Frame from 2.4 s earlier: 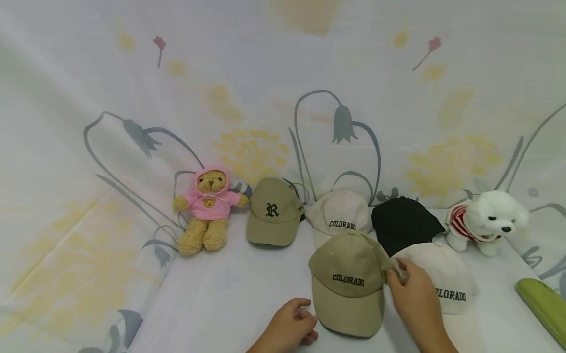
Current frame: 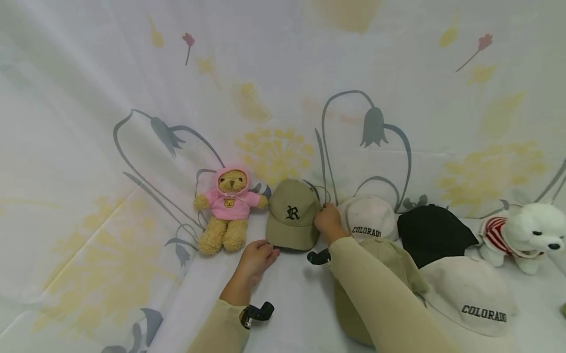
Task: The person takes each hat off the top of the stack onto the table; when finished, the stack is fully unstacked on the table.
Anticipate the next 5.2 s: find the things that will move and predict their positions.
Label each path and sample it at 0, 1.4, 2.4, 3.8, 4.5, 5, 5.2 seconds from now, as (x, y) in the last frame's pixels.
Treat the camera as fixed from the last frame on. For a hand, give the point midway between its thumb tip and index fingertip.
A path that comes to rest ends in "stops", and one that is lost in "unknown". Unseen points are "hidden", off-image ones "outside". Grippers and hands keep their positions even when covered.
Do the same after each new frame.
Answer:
khaki cap with black R: (293, 215) (291, 215) (288, 241) (289, 291) stops
left hand: (271, 243) (273, 246) (264, 277) (263, 337) (259, 339) (256, 251) (265, 233)
right hand: (325, 207) (324, 208) (323, 231) (326, 277) (327, 280) (327, 215) (319, 202)

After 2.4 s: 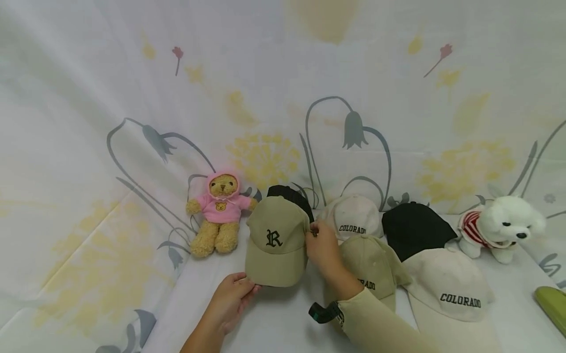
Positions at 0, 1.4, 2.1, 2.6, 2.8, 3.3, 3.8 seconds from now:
khaki cap with black R: (277, 240) (279, 288) stops
black cap with white R: (290, 197) (290, 197) (290, 197) (290, 197) (290, 197) (283, 211) (281, 211)
left hand: (255, 276) (254, 333) (250, 335) (246, 251) (256, 234) (260, 231) (261, 232)
right hand: (310, 229) (314, 273) (314, 276) (314, 214) (307, 202) (311, 212) (309, 213)

